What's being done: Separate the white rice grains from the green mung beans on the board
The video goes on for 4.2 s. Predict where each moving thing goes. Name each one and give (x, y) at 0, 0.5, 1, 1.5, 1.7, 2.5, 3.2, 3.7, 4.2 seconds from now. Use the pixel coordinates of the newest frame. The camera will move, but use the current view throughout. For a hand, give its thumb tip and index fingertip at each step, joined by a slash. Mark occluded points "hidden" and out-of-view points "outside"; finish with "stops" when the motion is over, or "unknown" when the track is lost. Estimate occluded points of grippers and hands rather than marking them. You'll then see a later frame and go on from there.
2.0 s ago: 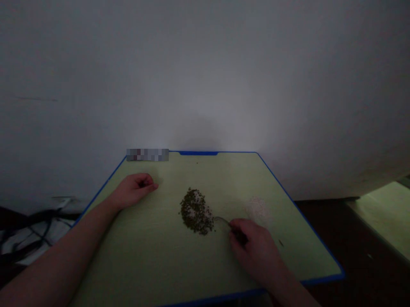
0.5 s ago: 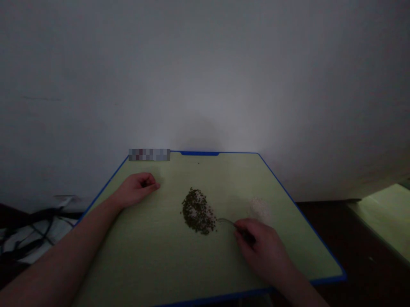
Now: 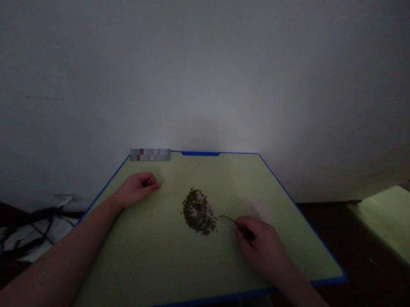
clear plastic protractor: (229, 223) (227, 212) (249, 206) (233, 203) (249, 202) (213, 188) (225, 222) (234, 208) (227, 206)
right hand: (240, 228)/(233, 228) (236, 219)/(231, 215) (256, 211)/(253, 207) (241, 209)/(237, 200) (254, 207)/(253, 199) (221, 186)/(217, 184) (237, 226)/(227, 220) (244, 212)/(237, 206) (237, 209)/(230, 204)

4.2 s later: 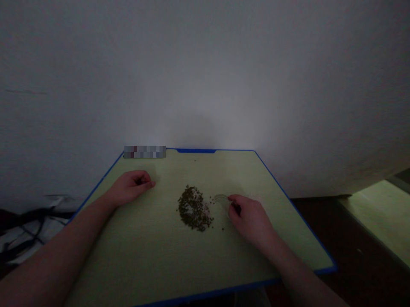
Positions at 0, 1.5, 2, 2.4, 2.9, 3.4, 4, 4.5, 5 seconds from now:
clear plastic protractor: (222, 202) (235, 209) (224, 218) (224, 225) (223, 229) (217, 228) (206, 260) (211, 278) (213, 246)
right hand: (232, 206)/(225, 200) (247, 215)/(236, 204) (238, 220)/(224, 211) (239, 227)/(226, 217) (238, 229)/(224, 221) (231, 226)/(217, 219) (222, 255)/(203, 251) (229, 272)/(207, 270) (231, 262)/(215, 244)

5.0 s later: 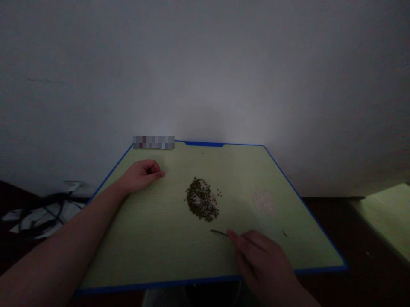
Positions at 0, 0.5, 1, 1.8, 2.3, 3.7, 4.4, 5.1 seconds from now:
clear plastic protractor: (222, 235) (206, 234) (234, 234) (235, 207) (238, 218) (234, 219) (233, 222) (247, 203)
right hand: (240, 250)/(224, 233) (213, 259)/(201, 247) (252, 264)/(235, 245) (249, 212)/(240, 204) (253, 227)/(242, 218) (248, 224)/(239, 215) (247, 227)/(237, 219) (254, 210)/(251, 200)

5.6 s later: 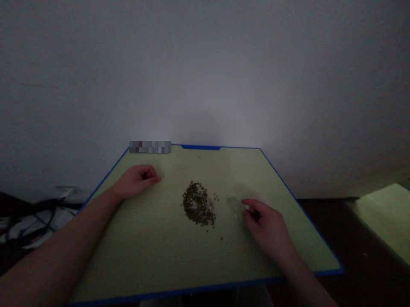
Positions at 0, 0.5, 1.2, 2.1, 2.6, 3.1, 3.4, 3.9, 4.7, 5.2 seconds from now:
clear plastic protractor: (238, 207) (257, 197) (263, 215) (252, 168) (248, 181) (244, 191) (230, 192) (227, 200) (224, 194) (224, 198)
right hand: (246, 210)/(242, 202) (265, 201)/(263, 189) (277, 216)/(267, 212) (261, 168)/(258, 168) (260, 184)/(255, 188) (261, 194)/(253, 194) (242, 190)/(236, 192) (238, 198)/(232, 201) (237, 193)/(231, 196) (237, 195)/(231, 199)

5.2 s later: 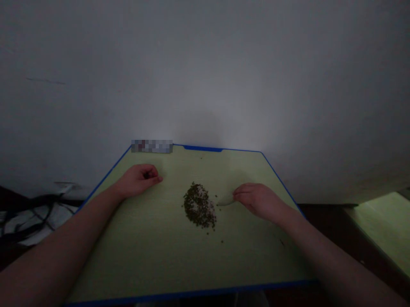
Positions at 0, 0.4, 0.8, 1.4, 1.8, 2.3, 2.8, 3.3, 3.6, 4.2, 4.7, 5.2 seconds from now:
clear plastic protractor: (226, 200) (243, 205) (223, 187) (236, 208) (243, 205) (227, 199) (228, 206) (229, 219) (230, 221) (229, 231) (228, 228) (225, 229)
right hand: (239, 199)/(233, 202) (253, 201)/(247, 208) (235, 184)/(230, 188) (248, 204)/(241, 208) (256, 203)/(247, 205) (238, 201)/(230, 197) (240, 211)/(232, 206) (244, 227)/(234, 222) (243, 227)/(234, 223) (244, 236)/(234, 231) (244, 234)/(235, 230) (240, 236)/(231, 232)

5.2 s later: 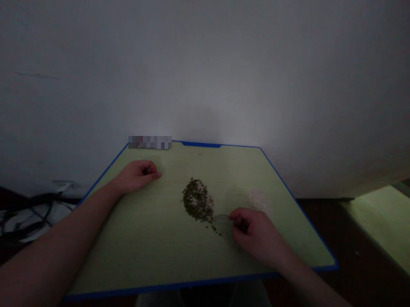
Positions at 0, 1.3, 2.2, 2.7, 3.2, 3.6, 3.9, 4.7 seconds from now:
clear plastic protractor: (223, 223) (231, 213) (246, 206) (224, 220) (221, 220) (217, 225) (207, 226) (210, 227)
right hand: (238, 229)/(228, 225) (242, 215)/(233, 210) (255, 210)/(249, 206) (237, 224)/(227, 217) (233, 221)/(223, 215) (232, 225)/(220, 220) (223, 224)/(208, 221) (225, 228)/(214, 222)

